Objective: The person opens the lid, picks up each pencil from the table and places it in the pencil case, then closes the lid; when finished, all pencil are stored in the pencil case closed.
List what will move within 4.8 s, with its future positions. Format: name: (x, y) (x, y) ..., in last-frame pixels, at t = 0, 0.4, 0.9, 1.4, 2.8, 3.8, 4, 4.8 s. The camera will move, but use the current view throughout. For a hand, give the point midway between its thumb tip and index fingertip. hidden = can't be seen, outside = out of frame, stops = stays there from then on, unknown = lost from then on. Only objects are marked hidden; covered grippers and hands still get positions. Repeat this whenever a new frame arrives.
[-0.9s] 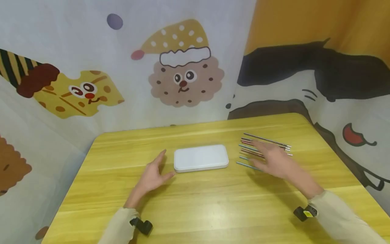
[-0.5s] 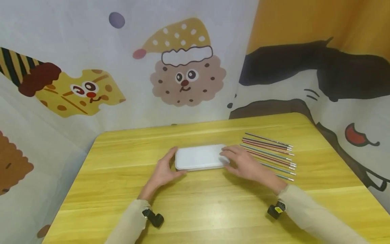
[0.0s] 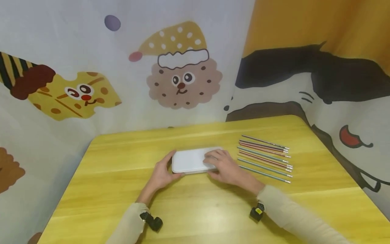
white pencil case: (198, 161) (198, 161) (199, 161) (199, 160) (199, 160) (199, 156) stops
right hand: (207, 168) (203, 169) (203, 169) (204, 167) (212, 152) (221, 135) (221, 132) (220, 127)

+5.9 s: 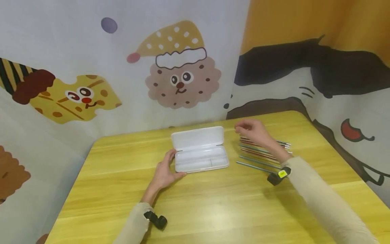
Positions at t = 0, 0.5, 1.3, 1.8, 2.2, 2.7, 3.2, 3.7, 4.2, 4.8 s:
teal striped pencil: (262, 169) (262, 169) (262, 169) (263, 170) (263, 172) (260, 166) (248, 160) (233, 156) (218, 155) (206, 156)
right hand: (237, 128) (269, 159) (286, 178) (285, 180) (284, 180) (282, 174) (271, 164) (254, 158) (239, 155) (226, 155)

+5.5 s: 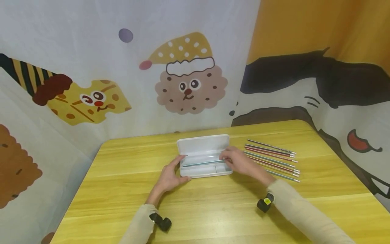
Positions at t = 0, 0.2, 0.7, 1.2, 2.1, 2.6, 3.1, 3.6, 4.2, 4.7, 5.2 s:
blue striped pencil: (272, 173) (272, 173) (272, 173) (272, 173) (272, 173) (271, 172) (271, 172) (270, 172) (268, 169) (256, 164) (243, 161)
right hand: (224, 161) (223, 162) (235, 158) (275, 168) (293, 180) (292, 181) (291, 180) (290, 180) (288, 176) (275, 169) (262, 164)

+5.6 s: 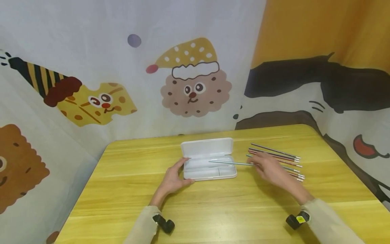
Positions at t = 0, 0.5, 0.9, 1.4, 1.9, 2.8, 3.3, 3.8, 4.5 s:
blue striped pencil: (233, 163) (222, 162) (215, 162) (210, 163) (209, 165) stops
right hand: (253, 165) (241, 162) (234, 162) (229, 162) (227, 163) (268, 165) (288, 179) stops

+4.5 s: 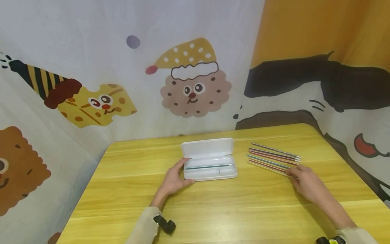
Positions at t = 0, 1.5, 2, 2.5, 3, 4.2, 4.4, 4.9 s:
yellow striped pencil: (274, 171) (253, 162) (240, 161) (227, 161) (218, 162) (209, 164) stops
right hand: (291, 178) (272, 168) (257, 164) (245, 162) (235, 161) (225, 163) (224, 164) (237, 160)

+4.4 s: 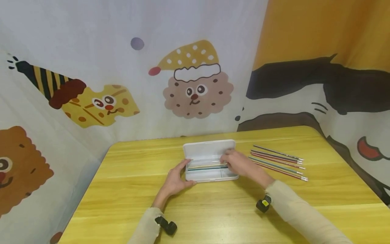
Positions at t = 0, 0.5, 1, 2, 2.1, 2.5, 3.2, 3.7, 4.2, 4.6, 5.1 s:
red striped pencil: (279, 170) (279, 170) (279, 170) (277, 171) (277, 171) (277, 171) (276, 172) (272, 169) (262, 166) (251, 165) (241, 163)
right hand: (226, 165) (239, 162) (280, 171) (299, 181) (298, 180) (297, 179) (296, 180) (291, 177) (281, 174) (270, 170) (259, 167)

